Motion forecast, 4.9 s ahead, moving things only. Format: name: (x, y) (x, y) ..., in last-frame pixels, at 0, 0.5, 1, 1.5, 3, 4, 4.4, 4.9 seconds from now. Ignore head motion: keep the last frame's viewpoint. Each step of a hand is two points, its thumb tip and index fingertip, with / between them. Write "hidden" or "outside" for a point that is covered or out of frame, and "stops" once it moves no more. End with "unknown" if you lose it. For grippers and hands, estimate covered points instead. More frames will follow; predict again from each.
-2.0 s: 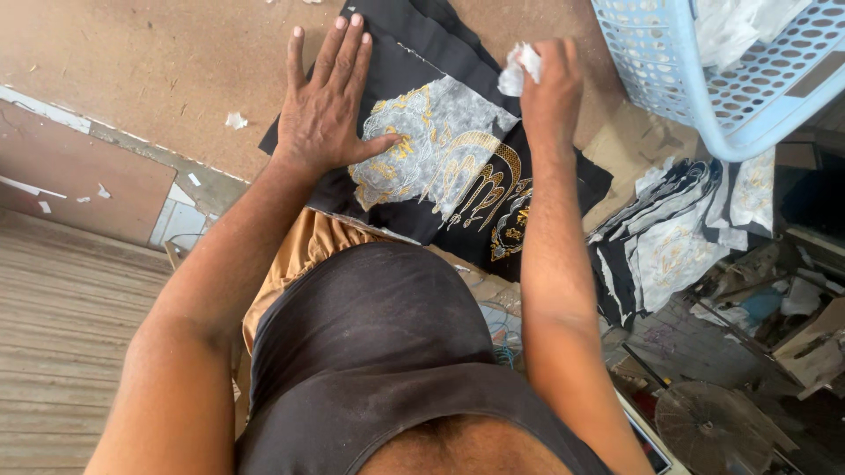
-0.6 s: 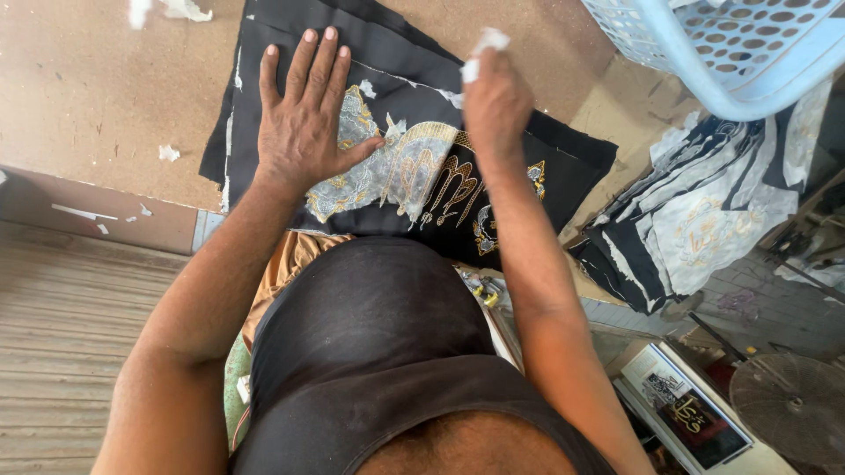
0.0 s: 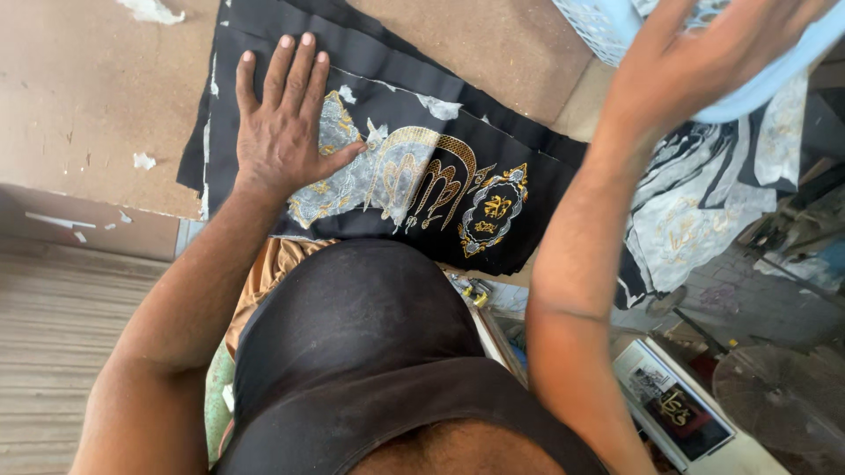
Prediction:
left hand: (363, 147)/(314, 58) (365, 149)/(319, 58) (368, 151)/(313, 54) (367, 161)/(312, 54) (357, 163)/(300, 61) (164, 211)/(175, 196) (191, 207)/(195, 193) (256, 218)/(257, 194)
right hand: (684, 1)/outside (513, 56)/(509, 54) (535, 26)/outside (427, 50)/(434, 60) (441, 186)/(476, 156) (260, 234)/(269, 219) (271, 233)/(277, 228) (293, 218)/(302, 193)

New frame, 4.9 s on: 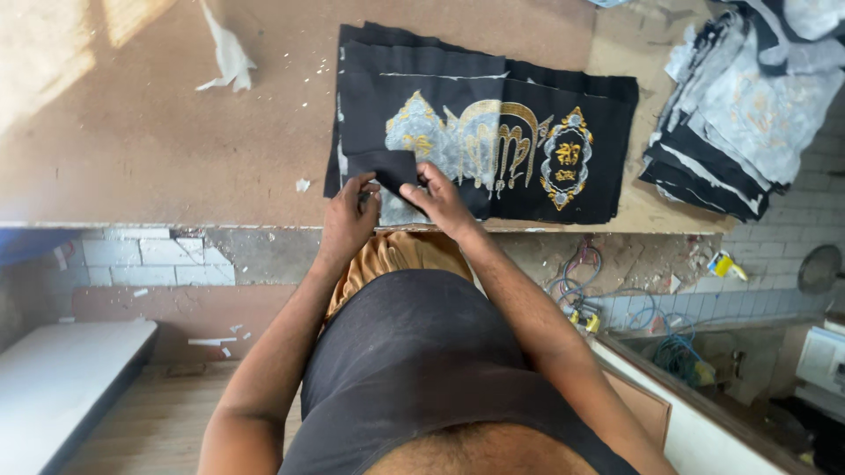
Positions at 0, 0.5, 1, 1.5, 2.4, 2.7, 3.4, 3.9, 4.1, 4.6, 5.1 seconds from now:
black cloth panel with gold embroidery: (429, 135) (492, 99) (555, 160) (567, 154) (587, 151) stops
torn white backing piece: hidden hidden hidden hidden hidden hidden hidden (441, 163) (520, 157) (475, 188) (500, 169)
left hand: (375, 198)/(371, 181) (418, 190)/(419, 166) (412, 180)/(405, 134) (417, 180)/(403, 131) (406, 212)/(389, 157) (403, 206)/(390, 156) (412, 201)/(388, 153) (437, 211)/(394, 143) (433, 217)/(394, 141) (469, 204)/(450, 132) (465, 212)/(449, 137)
right hand: (403, 192)/(405, 175) (511, 141)/(505, 149) (629, 203)/(636, 197) (589, 162)/(623, 137) (431, 193)/(434, 193) (410, 221)/(425, 204) (438, 195)/(457, 178) (466, 170)/(466, 163) (522, 148)/(521, 141) (481, 195)/(486, 187) (493, 193)/(513, 176)

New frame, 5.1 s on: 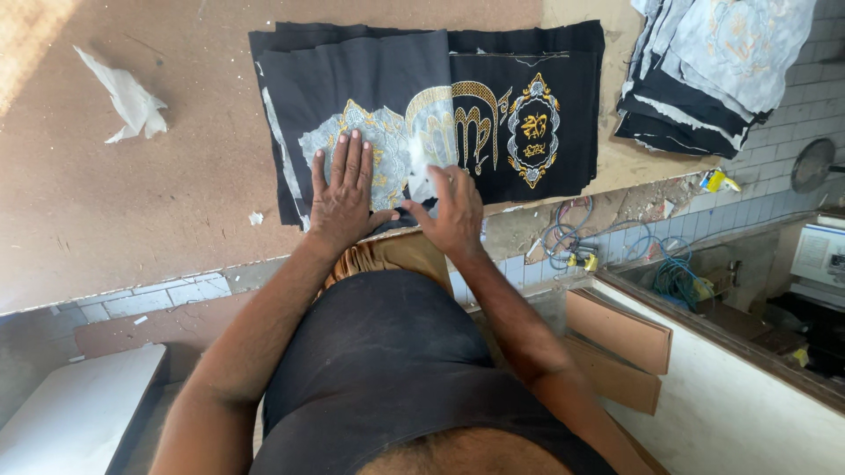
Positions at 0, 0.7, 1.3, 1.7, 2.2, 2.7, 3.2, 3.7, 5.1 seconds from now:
black cloth panel with gold embroidery: (363, 128) (363, 128) (363, 128) (363, 128) (363, 128) (363, 128) (363, 128) (363, 128) (336, 158)
torn white backing piece: (422, 169) (427, 221) (428, 189) (539, 119) outside hidden hidden hidden hidden
small white backing strip: hidden hidden hidden hidden hidden hidden (302, 101) outside hidden
left hand: (400, 218)/(364, 142) (399, 215)/(364, 143) (399, 215)/(364, 141) (399, 214)/(364, 139) (379, 224)/(331, 162) (340, 227)/(315, 225) (355, 221)/(307, 217) (368, 189)/(297, 165) (280, 246)/(270, 252)
right hand: (421, 195)/(437, 175) (434, 218)/(430, 206) (439, 189)/(447, 173) (542, 137)/(546, 125) outside (327, 153)/(286, 112) (287, 85)/(296, 74) outside (370, 237)/(375, 220)

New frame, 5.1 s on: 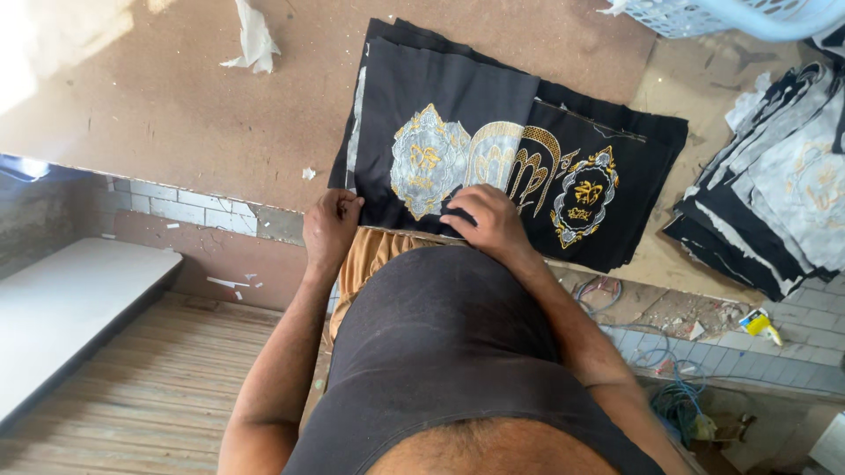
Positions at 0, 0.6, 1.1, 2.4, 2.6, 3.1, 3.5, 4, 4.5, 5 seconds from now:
black cloth panel with gold embroidery: (438, 145) (489, 159) (605, 188) (606, 174) stops
black cloth panel with gold embroidery: hidden (424, 168) (483, 152) (468, 123) stops
torn white backing piece: hidden hidden hidden (429, 198) (423, 182) (527, 183) (464, 194) (752, 123) hidden hidden
left hand: (362, 199)/(351, 200) (418, 195)/(406, 179) (445, 186)/(411, 156) (415, 185)/(402, 162) (423, 208)/(412, 184) (419, 215)/(406, 188) (422, 206)/(399, 183) (418, 199)/(393, 178) (415, 188)/(387, 166) (426, 194)/(355, 165)
right hand: (445, 220)/(455, 207) (514, 204)/(505, 197) (664, 262)/(654, 255) (444, 207)/(449, 197) (442, 194)/(448, 195) (559, 150)/(561, 153) (472, 207)/(481, 191) (736, 145)/(764, 139) outside (396, 159)/(410, 147)

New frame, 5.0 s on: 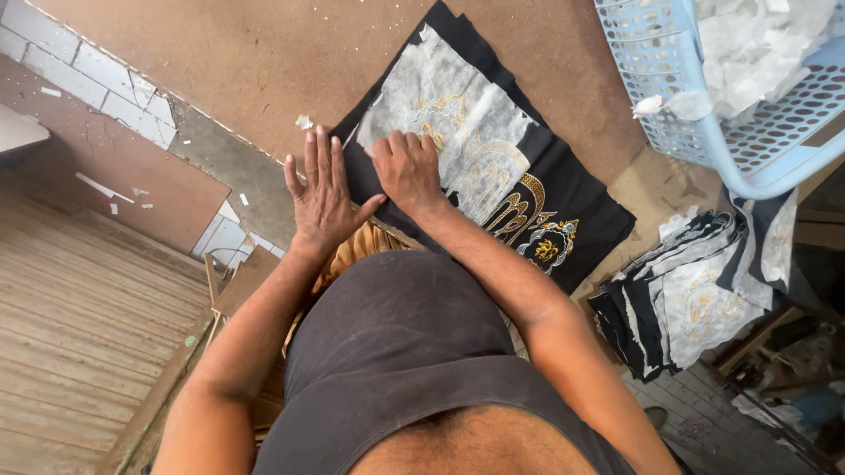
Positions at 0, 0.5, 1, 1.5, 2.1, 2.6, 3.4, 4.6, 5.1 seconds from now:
black cloth panel with gold embroidery: (446, 139) (446, 139) (446, 139) (446, 139) (446, 139) (446, 139) (446, 139) (446, 139) (414, 146)
crumpled white backing scrap: (383, 129) (444, 79) (631, 136) (495, 132) (835, 244) hidden hidden hidden hidden
left hand: (384, 199)/(329, 139) (408, 204)/(394, 131) (432, 181)/(414, 129) (480, 174)/(483, 86) (485, 171)/(486, 84) (484, 177)/(483, 84) (482, 170)/(478, 90) (260, 189)/(260, 175) (302, 181)/(288, 180)
right hand: (372, 153)/(390, 149) (421, 104)/(457, 91) (609, 139)/(628, 135) (488, 138)/(504, 122) (810, 223)/(812, 237) (615, 105)/(629, 115) (830, 115)/outside (330, 189)/(333, 187) (336, 201)/(340, 194)

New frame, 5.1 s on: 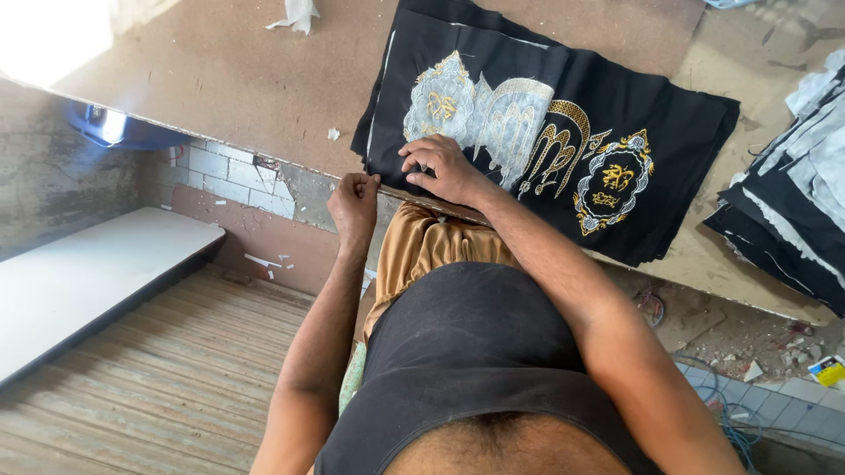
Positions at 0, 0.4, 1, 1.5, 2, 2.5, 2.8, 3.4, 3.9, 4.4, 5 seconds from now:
black cloth panel with gold embroidery: (459, 106) (462, 108) (473, 110) (476, 112) (496, 118) (582, 125) (640, 175) (653, 176) stops
white backing sheet: hidden hidden hidden (422, 129) (432, 123) (463, 116) (473, 122) (493, 117) (497, 109) (498, 110) (493, 103)
left hand: (377, 177)/(366, 183) (377, 175)/(368, 182) (416, 166)/(392, 171) (402, 154)/(393, 150) (434, 142)/(433, 134) (412, 149)/(408, 131) (418, 155)/(410, 138) (426, 161)/(427, 130) (443, 169)/(437, 135) (454, 176)/(438, 136) (468, 166)/(476, 121)
right hand: (409, 184)/(410, 175) (411, 179)/(412, 174) (407, 150)/(420, 156) (538, 138)/(533, 133) (464, 134)/(476, 111) (642, 142)/(637, 139) (698, 235)/(693, 239) (565, 194)/(584, 179) (453, 171)/(463, 160) (510, 127)/(514, 126) (479, 183)/(496, 169)

